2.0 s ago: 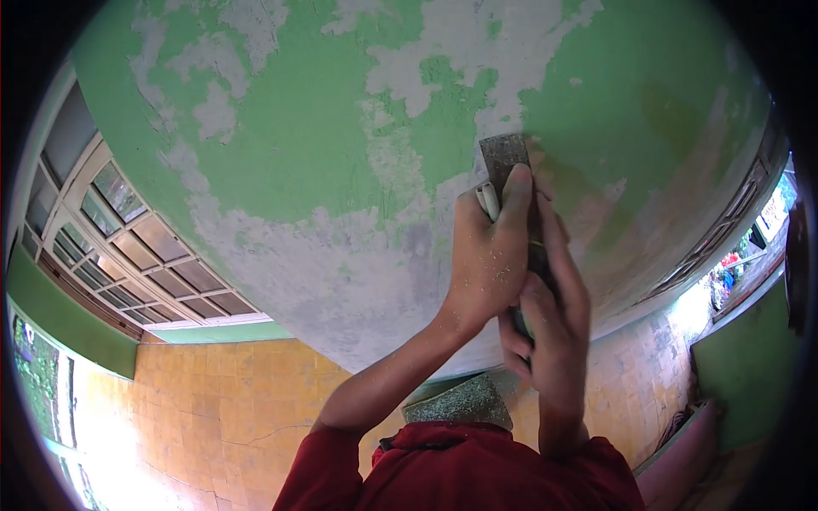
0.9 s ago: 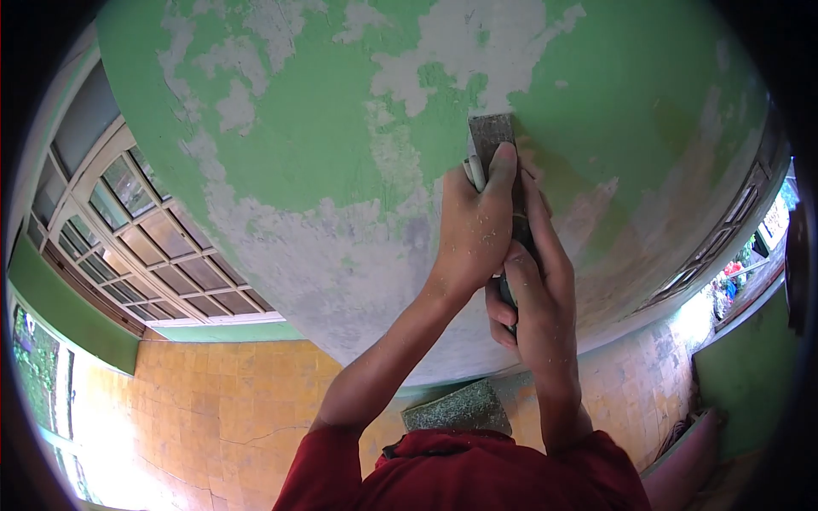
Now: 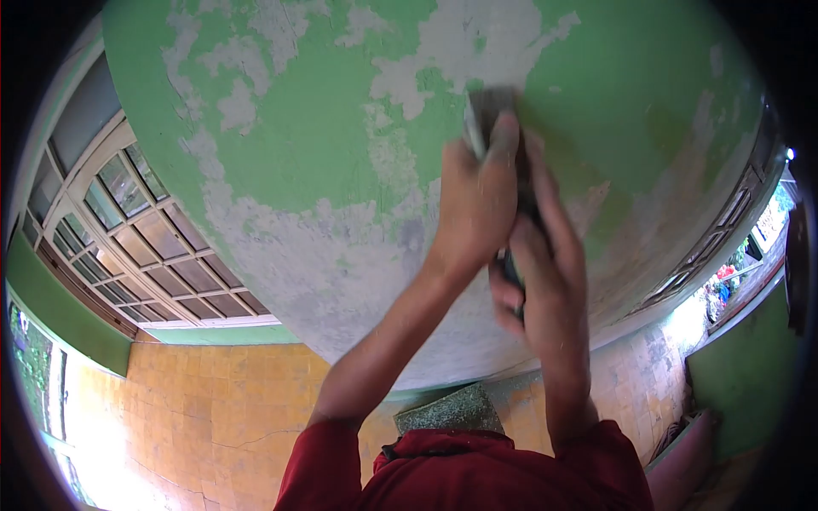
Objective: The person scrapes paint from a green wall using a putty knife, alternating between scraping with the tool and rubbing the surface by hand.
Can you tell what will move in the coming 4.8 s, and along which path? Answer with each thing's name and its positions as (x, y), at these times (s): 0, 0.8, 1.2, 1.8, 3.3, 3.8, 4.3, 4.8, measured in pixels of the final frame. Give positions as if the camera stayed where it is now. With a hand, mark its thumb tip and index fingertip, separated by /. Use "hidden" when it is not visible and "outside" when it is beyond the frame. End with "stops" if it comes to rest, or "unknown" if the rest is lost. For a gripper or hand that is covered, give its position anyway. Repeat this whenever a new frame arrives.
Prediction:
metal putty knife with dark handle: (524, 194) (532, 203) (533, 162) (518, 320) (528, 209) (533, 196) stops
small white roll of sandpaper: (474, 138) (486, 159) (479, 112) (428, 344) (515, 249) (528, 246) stops
left hand: (506, 122)/(524, 142) (517, 117)/(537, 144) (511, 99)/(534, 125) (428, 358)/(428, 345) (523, 217)/(507, 147) (536, 212)/(516, 137) (532, 205)/(518, 129) (537, 207)/(529, 127)
right hand: (515, 224)/(521, 149) (534, 223)/(535, 152) (531, 205)/(535, 127) (516, 340)/(523, 316) (533, 258)/(525, 187) (544, 250)/(530, 181) (545, 246)/(533, 177) (546, 247)/(539, 179)

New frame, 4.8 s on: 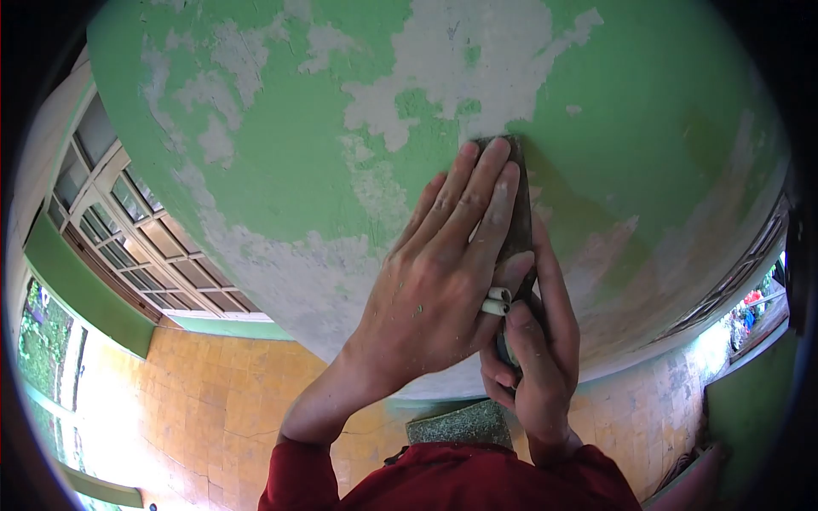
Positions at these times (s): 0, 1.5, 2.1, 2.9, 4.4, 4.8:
metal putty knife with dark handle: (518, 243) (525, 219) (508, 233) (500, 230) (441, 305) (446, 304)
small white roll of sandpaper: (496, 301) (508, 267) (492, 269) (482, 278) (394, 311) (411, 297)
left hand: (520, 253)/(512, 159) (525, 234)/(515, 139) (508, 227)/(495, 135) (506, 233)/(500, 137) (420, 276)/(445, 274) (430, 254)/(458, 272)
right hand: (521, 303)/(530, 217) (521, 285)/(530, 199) (509, 285)/(512, 197) (504, 279)/(513, 199) (450, 349)/(453, 284) (455, 343)/(452, 274)

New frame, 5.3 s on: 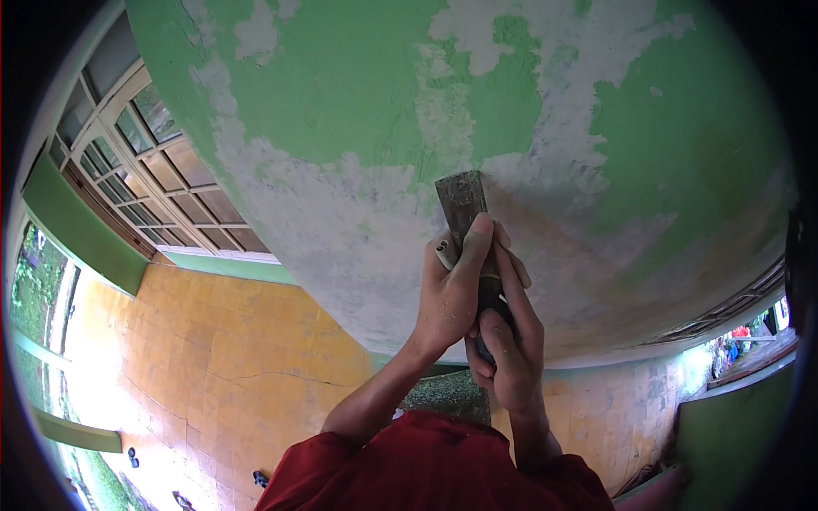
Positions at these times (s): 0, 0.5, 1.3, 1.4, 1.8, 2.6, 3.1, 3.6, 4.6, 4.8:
small white roll of sandpaper: (446, 253) (442, 243) (442, 247) (440, 238) (437, 244) (438, 235) (441, 230) (445, 237) (441, 225) (438, 227)
left hand: (479, 211)/(502, 241) (477, 203)/(495, 241) (481, 201)/(497, 236) (481, 198)/(496, 233) (475, 203)/(493, 246) (474, 194)/(489, 231) (479, 186)/(495, 227) (486, 190)/(500, 229) (479, 186)/(494, 222) (480, 182)/(495, 220)
right hand: (489, 318)/(495, 243) (478, 308)/(492, 237) (479, 311)/(496, 239) (478, 308)/(492, 238) (472, 312)/(486, 239) (473, 296)/(487, 228) (478, 296)/(490, 223) (483, 301)/(494, 227) (480, 294)/(490, 221) (480, 289)/(489, 216)

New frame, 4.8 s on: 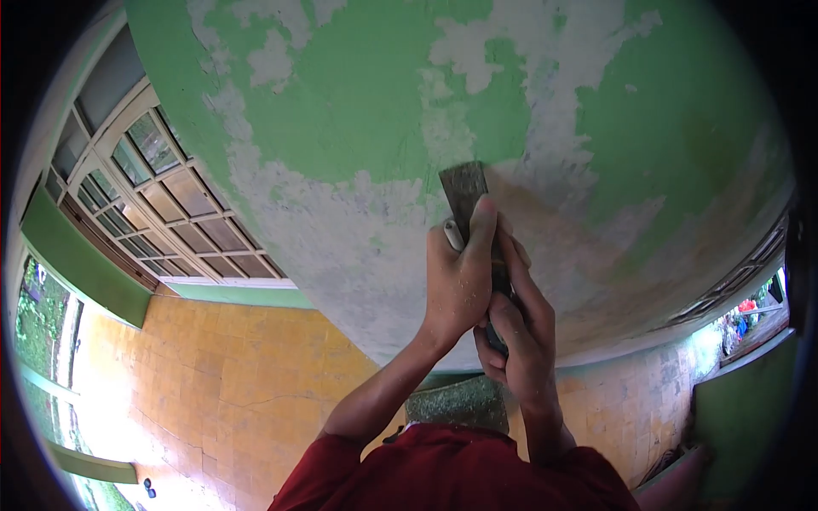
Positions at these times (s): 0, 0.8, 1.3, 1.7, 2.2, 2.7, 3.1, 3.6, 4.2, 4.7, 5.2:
metal putty knife with dark handle: (495, 261) (492, 235) (454, 301) (516, 475) (501, 443) (501, 466) (495, 448) (482, 325) (532, 247) (541, 242) (552, 245)
small white roll of sandpaper: (454, 235) (446, 207) (413, 313) hidden hidden hidden hidden (406, 326) (501, 205) (512, 201) (521, 206)
left hand: (489, 190)/(504, 223) (481, 170)/(497, 210) (437, 291)/(445, 307) (350, 471)/(340, 475) (384, 404)/(379, 414) (366, 460)/(361, 455) (354, 453)/(353, 453) (425, 309)/(433, 302) (533, 175)/(558, 202) (541, 162)/(560, 198) (552, 173)/(571, 219)
right hand: (498, 288)/(498, 221) (495, 280)/(495, 207) (459, 341)/(465, 287) (518, 462)/(515, 472) (498, 447)/(501, 441) (491, 462)/(497, 470) (488, 444)/(494, 450) (484, 350)/(486, 306) (519, 275)/(546, 200) (529, 273)/(554, 199) (538, 279)/(564, 202)

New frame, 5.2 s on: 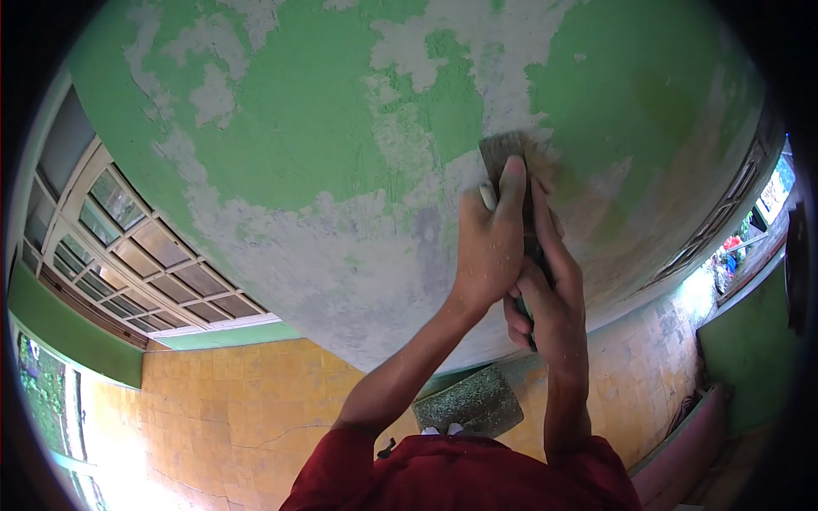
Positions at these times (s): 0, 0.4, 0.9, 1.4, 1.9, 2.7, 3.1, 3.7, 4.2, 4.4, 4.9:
metal putty knife with dark handle: (528, 230) (531, 225) (531, 211) (533, 209) (533, 212) (535, 192) (534, 215) (533, 203) (530, 193) (523, 221) (523, 240)
small white roll of sandpaper: (488, 197) (488, 190) (485, 171) (486, 163) (486, 165) (483, 136) (489, 160) (484, 160) (478, 145) (478, 180) (480, 202)
left hand: (513, 158)/(542, 200) (515, 150)/(543, 184) (511, 139)/(541, 174) (512, 129)/(545, 171) (513, 131)/(545, 168) (513, 103)/(545, 142) (516, 125)/(542, 151) (511, 120)/(546, 163) (506, 111)/(540, 150) (506, 129)/(534, 163) (503, 158)/(531, 198)
right hand: (520, 267)/(531, 184) (526, 266)/(530, 181) (525, 251)/(530, 166) (527, 244)/(533, 157) (528, 249)/(534, 160) (527, 229)/(531, 135) (522, 243)/(529, 157) (530, 247)/(530, 157) (525, 236)/(526, 147) (516, 244)/(523, 159) (517, 271)/(521, 193)

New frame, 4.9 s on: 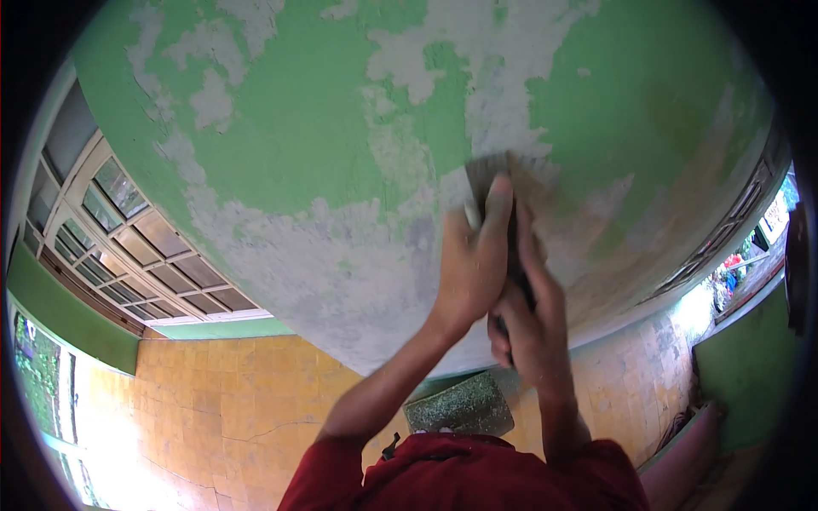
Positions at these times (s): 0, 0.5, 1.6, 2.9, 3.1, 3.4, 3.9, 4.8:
metal putty knife with dark handle: (514, 255) (522, 246) (514, 255) (505, 241) (505, 224) (502, 239) (500, 212) (495, 209)
small white roll of sandpaper: (472, 215) (480, 206) (474, 216) (459, 193) (457, 174) (455, 188) (450, 158) (444, 145)
left hand: (498, 171)/(524, 213) (512, 165)/(537, 211) (503, 168)/(529, 212) (491, 153)/(522, 185) (489, 139)/(522, 175) (488, 154)/(516, 197) (485, 125)/(515, 168) (476, 111)/(501, 150)
right hand: (505, 286)/(516, 207) (511, 287)/(524, 209) (505, 278)/(520, 194) (497, 271)/(511, 175) (495, 273)/(508, 174) (492, 278)/(504, 190) (487, 256)/(503, 160) (478, 240)/(495, 142)

